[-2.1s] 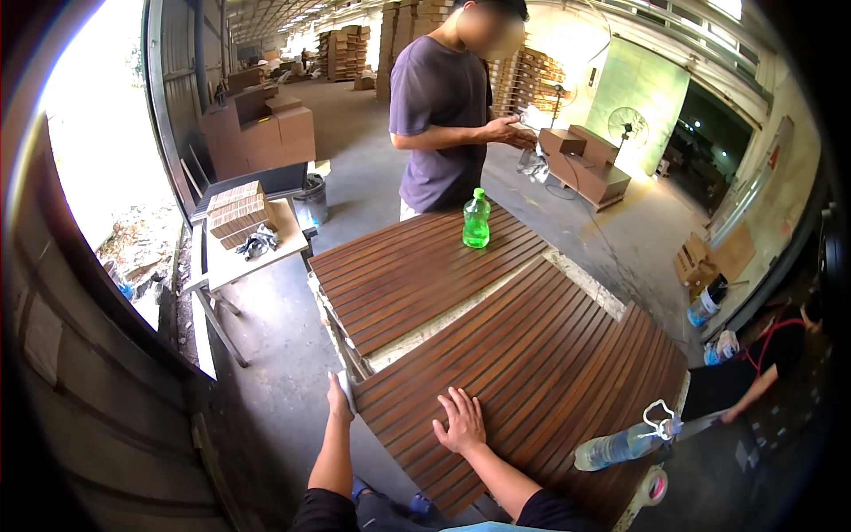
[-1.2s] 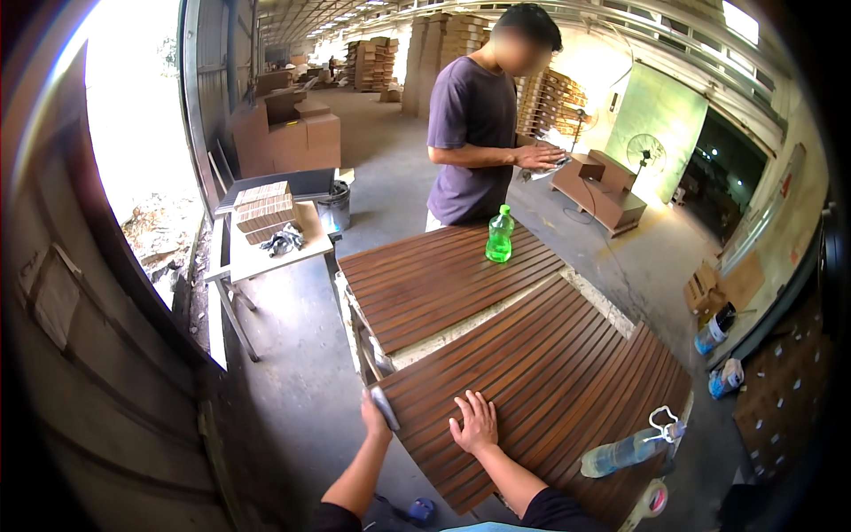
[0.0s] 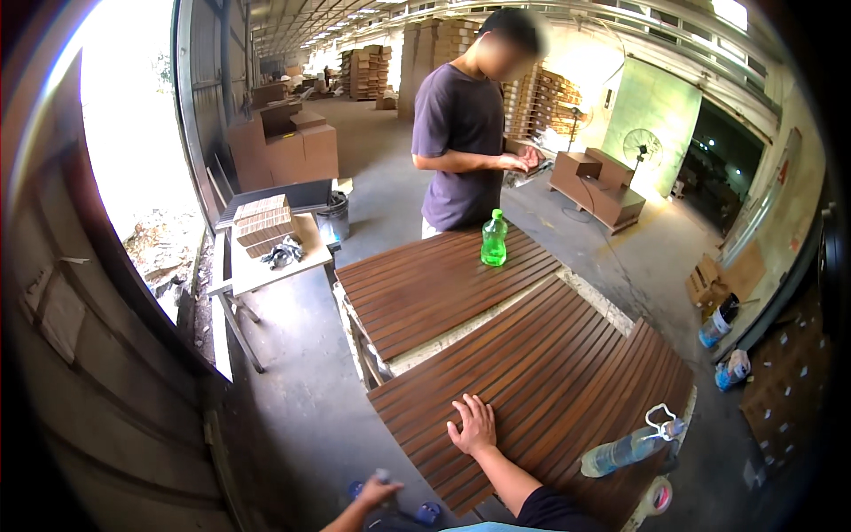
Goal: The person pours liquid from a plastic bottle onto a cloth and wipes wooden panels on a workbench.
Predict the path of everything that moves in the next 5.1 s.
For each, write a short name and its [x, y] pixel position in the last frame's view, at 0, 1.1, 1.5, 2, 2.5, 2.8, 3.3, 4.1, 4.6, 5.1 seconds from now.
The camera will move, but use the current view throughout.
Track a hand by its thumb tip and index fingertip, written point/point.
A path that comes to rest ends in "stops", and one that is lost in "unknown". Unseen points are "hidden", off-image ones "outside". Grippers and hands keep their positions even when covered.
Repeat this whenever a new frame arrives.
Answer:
gray wiping cloth: [382, 479] [426, 418] [398, 423] [401, 428] [394, 451] [387, 454] [368, 455] [373, 464] [379, 455] [401, 450]
left hand: [403, 487]/[395, 481] [405, 405]/[413, 388] [386, 418]/[393, 414] [390, 463]/[402, 442] [382, 433]/[384, 434] [363, 404]/[373, 403] [372, 438]/[387, 431] [360, 468]/[384, 442] [370, 464]/[388, 415] [400, 443]/[408, 440]
right hand: [450, 423]/[457, 401] [423, 436]/[418, 427] [409, 437]/[406, 432] [442, 458]/[425, 426] [419, 452]/[411, 445] [441, 465]/[431, 456] [357, 470]/[367, 457] [387, 478]/[390, 464] [390, 473]/[395, 461] [417, 488]/[436, 482]

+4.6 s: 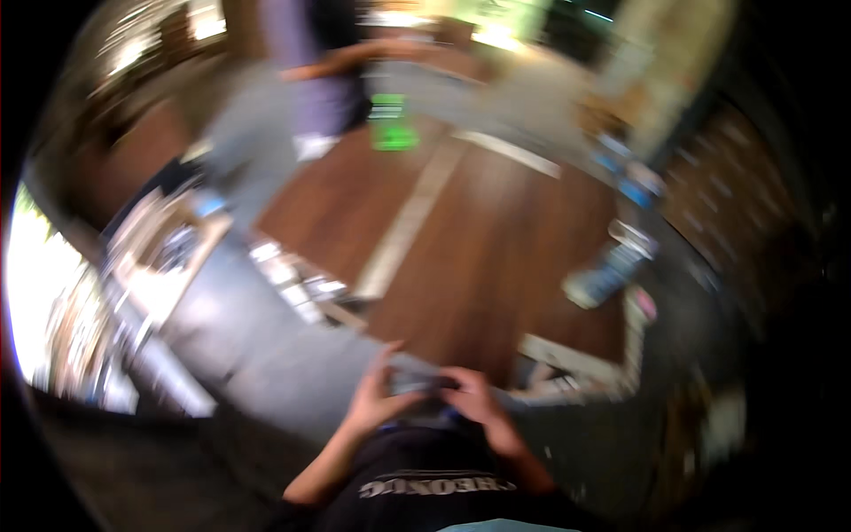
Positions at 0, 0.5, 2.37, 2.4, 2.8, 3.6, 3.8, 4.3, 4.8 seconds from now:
gray wiping cloth: [418, 384] [424, 367] [417, 354] [385, 345] [497, 392] [422, 345] [445, 332] [435, 323] [451, 331]
left hand: [422, 398]/[400, 343] [419, 361]/[422, 355] [438, 373]/[437, 369] [415, 366]/[413, 363] [503, 407]/[499, 390] [449, 362]/[438, 347] [464, 348]/[457, 328] [440, 325]/[442, 308] [449, 333]/[462, 320]
right hand: [434, 393]/[430, 380] [464, 390]/[472, 374] [480, 299]/[475, 284] [480, 299]/[475, 285] [479, 299]/[474, 284] [477, 304]/[479, 284] [505, 293]/[516, 276] [495, 298]/[504, 285] [499, 296]/[509, 283]

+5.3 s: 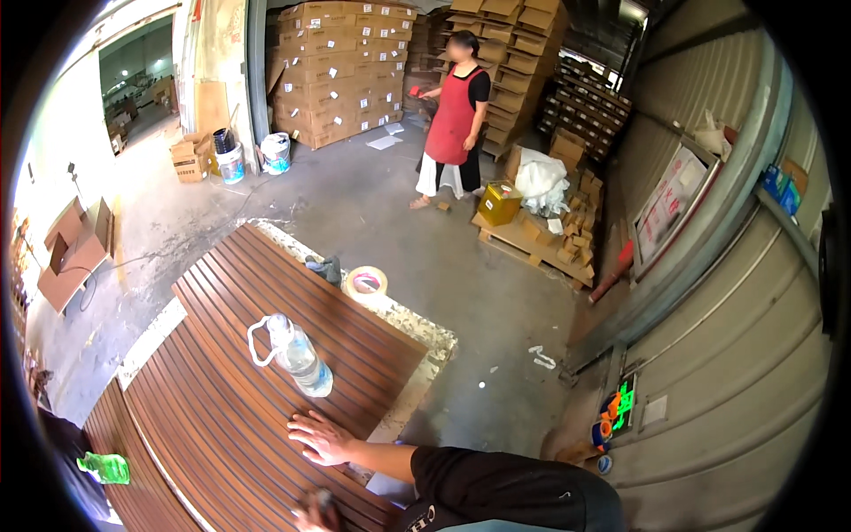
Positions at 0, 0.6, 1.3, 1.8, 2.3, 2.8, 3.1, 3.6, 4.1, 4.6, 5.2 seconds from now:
gray wiping cloth: [322, 504] [289, 482] [299, 524] [295, 524] [299, 525] [297, 523] [297, 523] [297, 522] [298, 511] stops
left hand: [327, 505]/[308, 494] [292, 482]/[278, 480] [306, 524]/[291, 525] [304, 524]/[288, 525] [304, 524]/[290, 525] [305, 523]/[291, 524] [304, 523]/[291, 525] [306, 523]/[292, 525] [305, 515]/[292, 517] stops

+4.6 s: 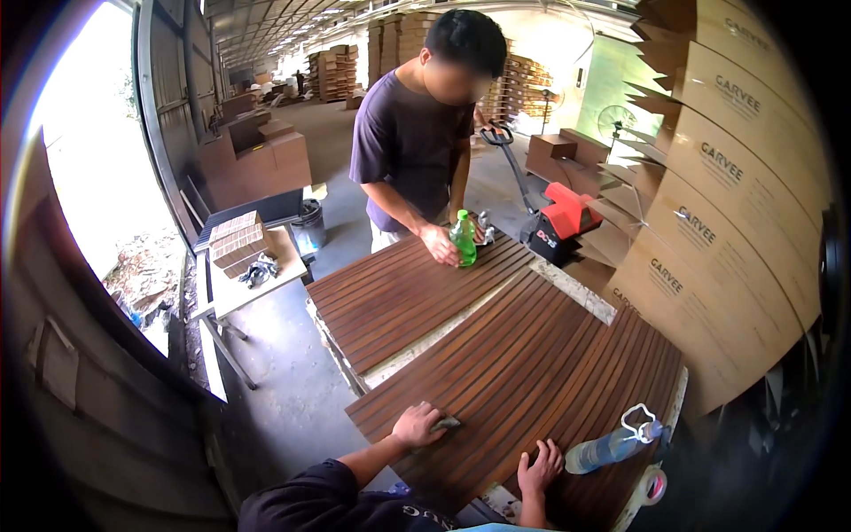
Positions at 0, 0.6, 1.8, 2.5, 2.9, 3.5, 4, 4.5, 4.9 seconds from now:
gray wiping cloth: [443, 424] [441, 420] [429, 419] [465, 401] [478, 443] [535, 399] [537, 409] [594, 330] [589, 341]
left hand: [444, 431]/[440, 418] [439, 427]/[436, 413] [429, 423]/[428, 410] [469, 397]/[465, 390] [479, 448]/[485, 442] [540, 403]/[539, 398] [539, 417]/[542, 410] [603, 329]/[598, 327] [591, 340]/[590, 340]

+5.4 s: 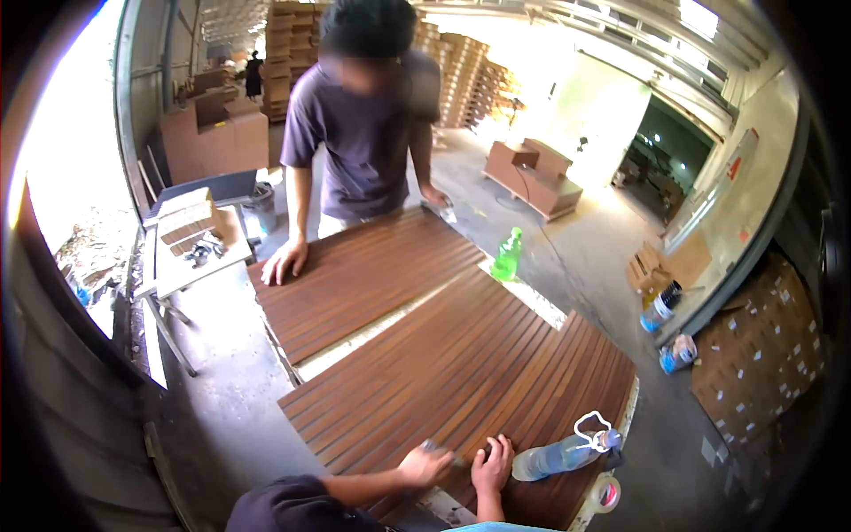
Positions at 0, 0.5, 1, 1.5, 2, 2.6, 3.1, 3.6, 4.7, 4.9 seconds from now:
gray wiping cloth: [440, 454] [371, 448] [356, 430] [322, 414] [335, 377] [329, 419] [344, 396] [332, 400] [378, 371] [395, 364]
left hand: [449, 470]/[448, 462] [374, 454]/[372, 452] [358, 429]/[354, 426] [324, 418]/[319, 411] [340, 385]/[333, 382] [334, 429]/[336, 415] [345, 397]/[346, 387] [337, 401]/[338, 394] [382, 375]/[381, 372] [397, 367]/[395, 363]
right hand: [479, 452]/[491, 441] [446, 479]/[462, 472] [448, 481]/[464, 468] [462, 437]/[477, 423] [476, 440]/[486, 428] [483, 444]/[493, 431] [482, 448]/[492, 434] [479, 447]/[490, 434] stops

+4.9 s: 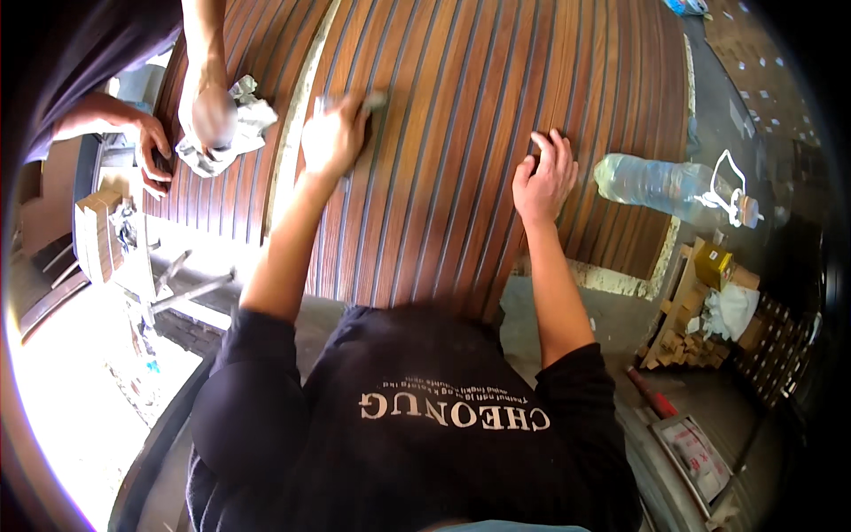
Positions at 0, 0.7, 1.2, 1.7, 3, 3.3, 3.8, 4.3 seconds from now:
gray wiping cloth: [359, 106] [368, 123] [405, 79] [402, 104] [343, 31] [410, 193] [452, 227] hidden
left hand: [365, 109]/[358, 105] [375, 125]/[371, 118] [417, 86]/[408, 77] [412, 115]/[406, 101] [351, 34]/[339, 20] [421, 205]/[426, 192] [358, 160]/[352, 168] [462, 223]/[458, 209]
right hand: [531, 160]/[537, 136] [527, 160]/[535, 136] [528, 164]/[534, 139] [528, 163]/[535, 138] [502, 149]/[515, 128] [506, 150]/[520, 129] [474, 175]/[496, 129] [494, 203]/[508, 154]

